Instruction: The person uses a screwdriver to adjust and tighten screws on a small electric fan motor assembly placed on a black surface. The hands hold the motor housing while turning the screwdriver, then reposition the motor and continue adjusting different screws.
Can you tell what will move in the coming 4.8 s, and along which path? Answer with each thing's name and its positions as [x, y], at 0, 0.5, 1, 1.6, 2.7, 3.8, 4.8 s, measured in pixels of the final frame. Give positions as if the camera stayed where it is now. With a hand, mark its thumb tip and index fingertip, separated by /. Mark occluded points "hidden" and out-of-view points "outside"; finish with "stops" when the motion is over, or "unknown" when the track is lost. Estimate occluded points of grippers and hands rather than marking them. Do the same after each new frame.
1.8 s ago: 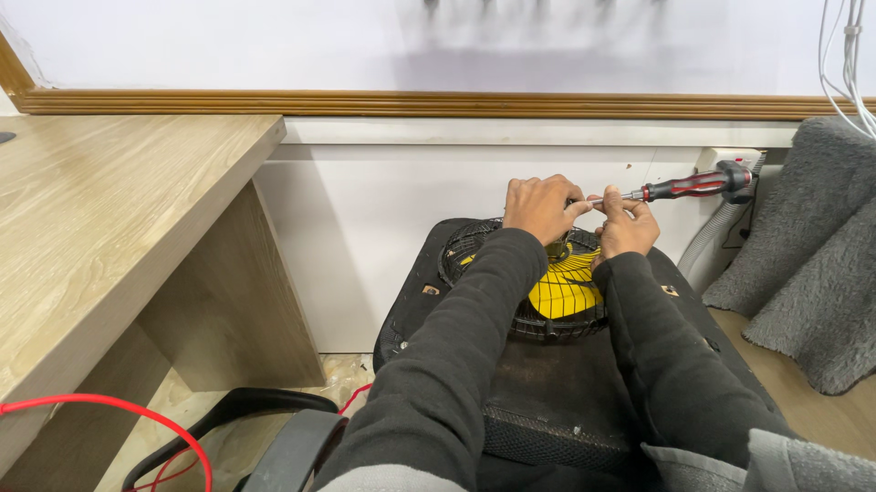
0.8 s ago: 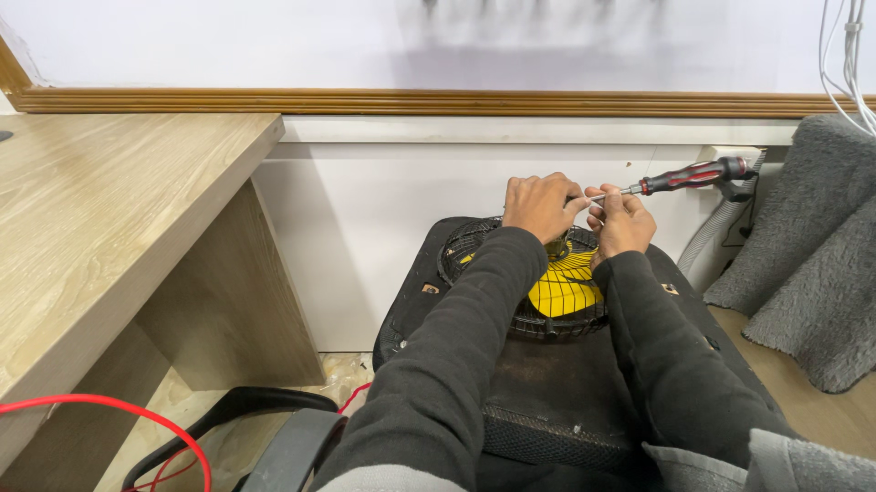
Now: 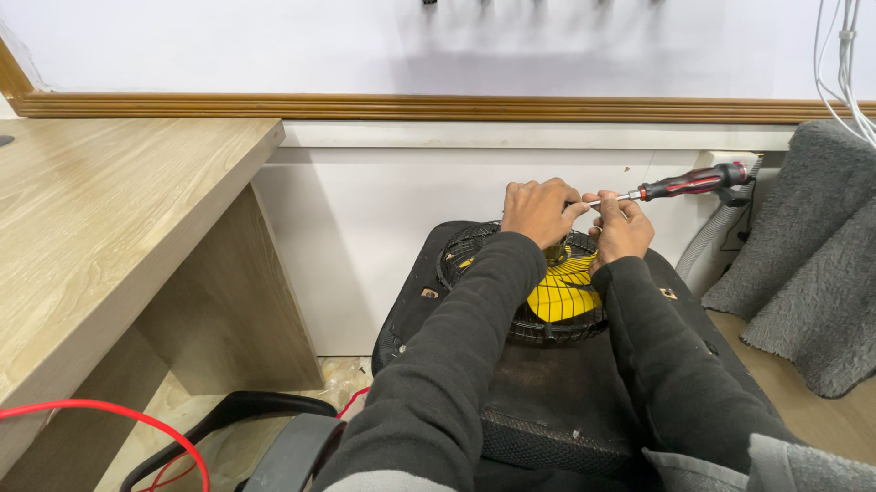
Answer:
red and black screwdriver: [668, 187] [669, 191] [670, 200] [671, 200] [648, 185] [633, 183] [678, 154]
left hand: [586, 207]/[574, 206] [588, 211]/[574, 206] [588, 210]/[577, 209] [590, 208]/[574, 206] [504, 176]/[522, 195] [567, 194]/[531, 190] [567, 223]/[522, 190]
right hand: [609, 193]/[601, 198] [610, 191]/[604, 204] [612, 192]/[605, 204] [614, 193]/[612, 204] [617, 201]/[613, 206] [609, 203]/[604, 207] [620, 182]/[622, 172]

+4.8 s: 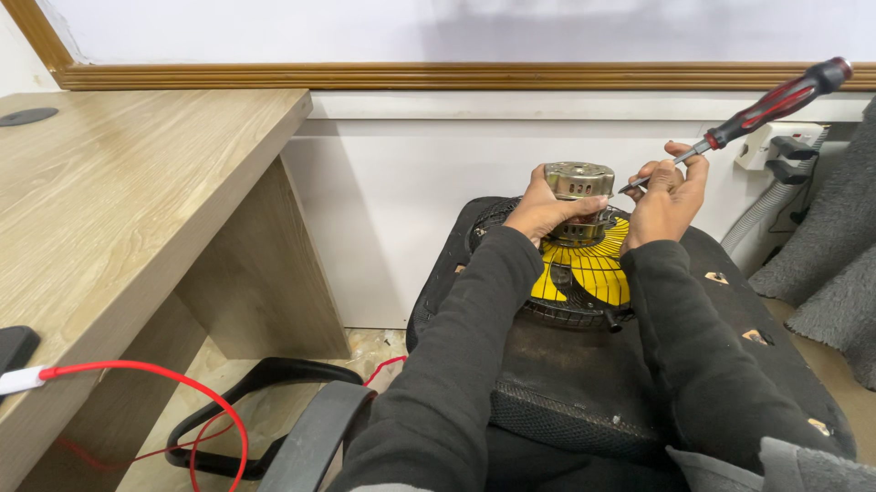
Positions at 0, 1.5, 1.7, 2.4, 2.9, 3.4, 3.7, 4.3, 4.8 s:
red and black screwdriver: [732, 128] [674, 107] [686, 109] [713, 138] [716, 131] [728, 133] [730, 133] [738, 138] [739, 138]
left hand: [604, 203]/[555, 168] [604, 205]/[556, 171] [603, 204]/[556, 171] [602, 208]/[559, 170] [602, 209]/[560, 171] [604, 203]/[555, 165] [599, 186]/[584, 148] [616, 196]/[607, 172] [608, 188]/[605, 171]
right hand: [664, 159]/[667, 148] [614, 162]/[617, 151] [621, 165]/[620, 152] [654, 165]/[646, 165] [653, 162]/[646, 163] [658, 160]/[652, 161] [661, 160]/[655, 160] stops

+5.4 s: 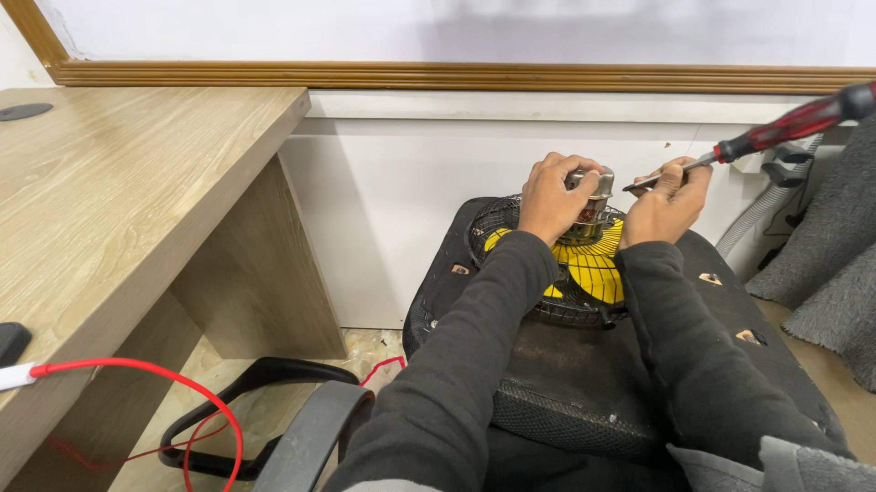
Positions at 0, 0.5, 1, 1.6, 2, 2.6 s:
red and black screwdriver: [753, 141] [706, 125] [721, 130] [734, 134] [716, 128] [686, 112]
left hand: [595, 176]/[599, 173] [598, 179]/[606, 174] [598, 180]/[609, 177] [604, 194]/[611, 179] [603, 184]/[611, 181] [609, 190]/[612, 179]
right hand: [672, 162]/[667, 163] [644, 161]/[636, 164] [656, 159]/[650, 162] [663, 157]/[657, 159] [652, 159]/[645, 163] [637, 160]/[627, 165]

